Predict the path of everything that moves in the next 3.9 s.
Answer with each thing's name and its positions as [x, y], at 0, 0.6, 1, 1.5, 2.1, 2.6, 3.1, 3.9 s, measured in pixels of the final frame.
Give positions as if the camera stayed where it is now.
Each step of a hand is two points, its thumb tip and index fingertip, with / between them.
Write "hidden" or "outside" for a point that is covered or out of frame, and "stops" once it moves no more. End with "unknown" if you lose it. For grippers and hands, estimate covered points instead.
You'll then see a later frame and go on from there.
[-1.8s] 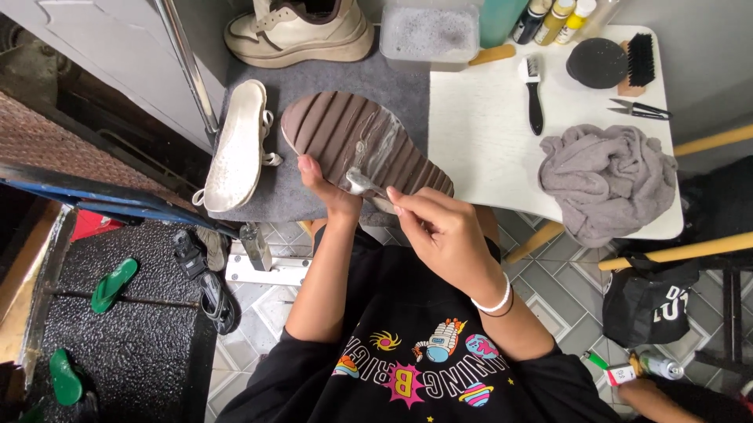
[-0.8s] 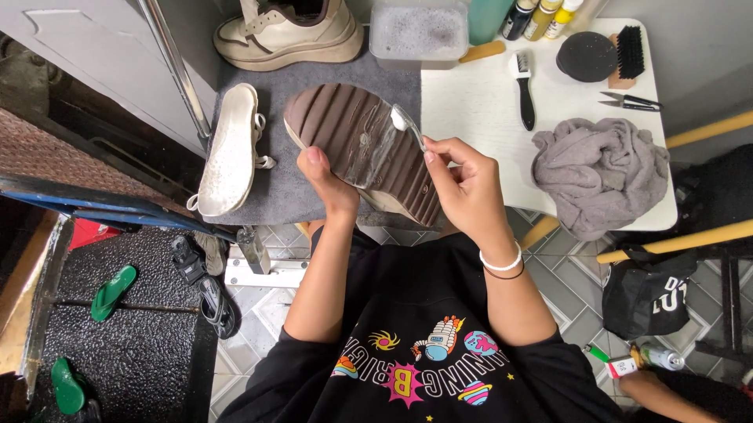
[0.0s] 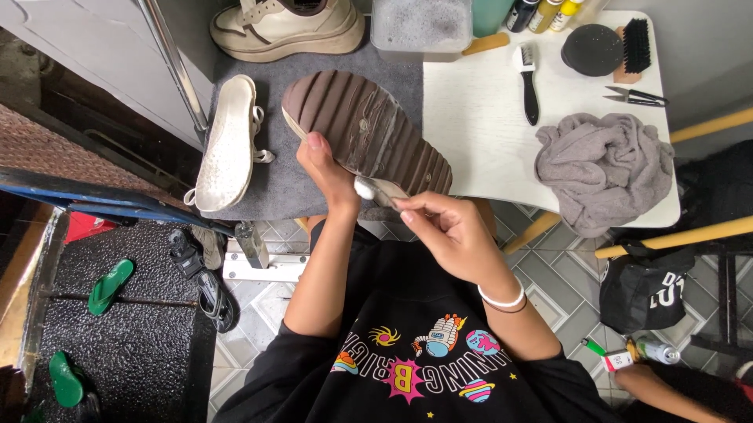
sneaker with brown ridged sole: [366, 134] [365, 139] [367, 135] [371, 136] [375, 138] [370, 141] [361, 138] [352, 145]
white-bristled toothbrush: [386, 200] [416, 138] [407, 169] [410, 182] [443, 146] [413, 138] [476, 52] [448, 52]
left hand: [310, 145]/[336, 141] [320, 151]/[334, 134] [321, 147]/[336, 133] [337, 139]/[345, 128] [338, 141]/[346, 123] [335, 150]/[342, 126] [304, 147]/[316, 111] [296, 152]/[295, 106]
right hand: [405, 215]/[393, 209] [429, 161]/[417, 156] [421, 186]/[409, 187] [429, 198]/[417, 202] [461, 173]/[448, 165] [427, 163]/[417, 158] [487, 67]/[479, 56] [461, 67]/[452, 54]

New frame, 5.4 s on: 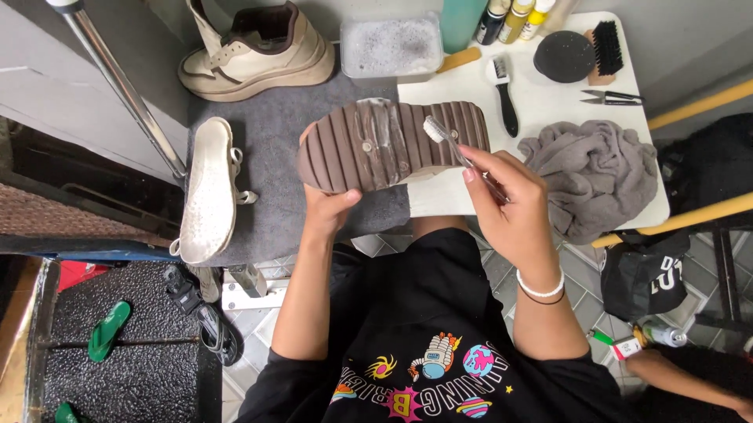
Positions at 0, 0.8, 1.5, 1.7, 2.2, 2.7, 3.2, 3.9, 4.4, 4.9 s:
sneaker with brown ridged sole: [392, 143] [389, 160] [386, 164] [387, 164] [387, 163] [384, 162] [386, 157] stops
white-bristled toothbrush: [459, 153] [412, 157] [383, 155] [382, 147] [377, 155] [372, 169] [376, 166] [388, 161] [396, 182] [388, 133]
left hand: [359, 186]/[324, 123] [361, 217]/[314, 141] [355, 215]/[320, 144] [355, 214]/[322, 146] [356, 215]/[325, 145] [355, 215]/[325, 143] [353, 212]/[322, 141] [356, 214]/[325, 143] stops
right hand: [470, 169]/[459, 150] [436, 166]/[419, 157] [403, 154]/[395, 158] [401, 149]/[396, 153] [394, 153]/[392, 161] [390, 168]/[385, 175] [394, 169]/[386, 176] [408, 170]/[404, 176] [410, 179]/[412, 185] [402, 140]/[403, 145]

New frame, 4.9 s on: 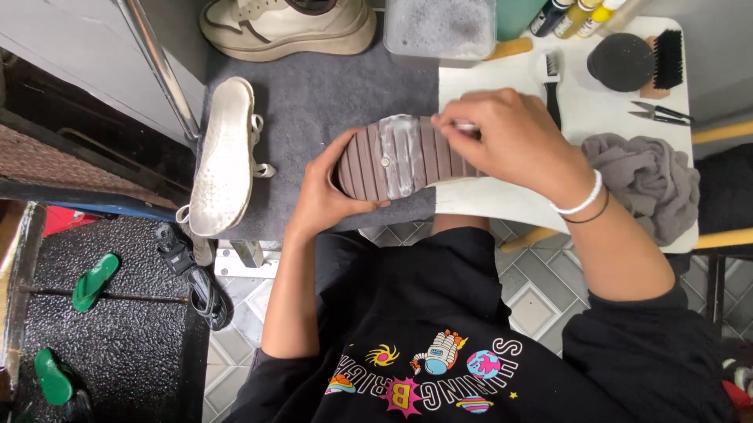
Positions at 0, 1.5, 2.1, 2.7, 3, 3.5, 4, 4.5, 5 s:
white-bristled toothbrush: [432, 122] [432, 169] [433, 156] [435, 165] [441, 156] [450, 152] [453, 135] [445, 115] [445, 131]
right hand: [446, 132]/[446, 137] [449, 172]/[440, 178] [452, 164]/[443, 167] [450, 159]/[444, 162] [459, 161]/[452, 166] [471, 158]/[471, 166] [467, 151]/[468, 153] [467, 115]/[462, 123] [466, 138]/[467, 145]

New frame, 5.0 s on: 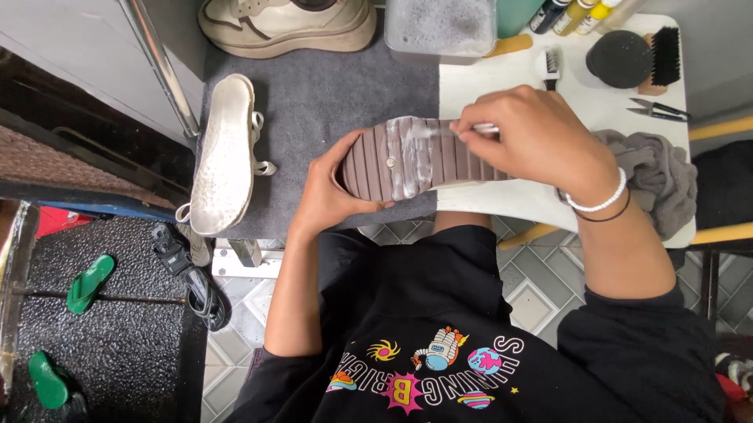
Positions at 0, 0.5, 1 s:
white-bristled toothbrush: [452, 130] [451, 162] [455, 179]
right hand: [472, 138]/[473, 145] [471, 166]/[461, 174] [476, 175]/[470, 183]

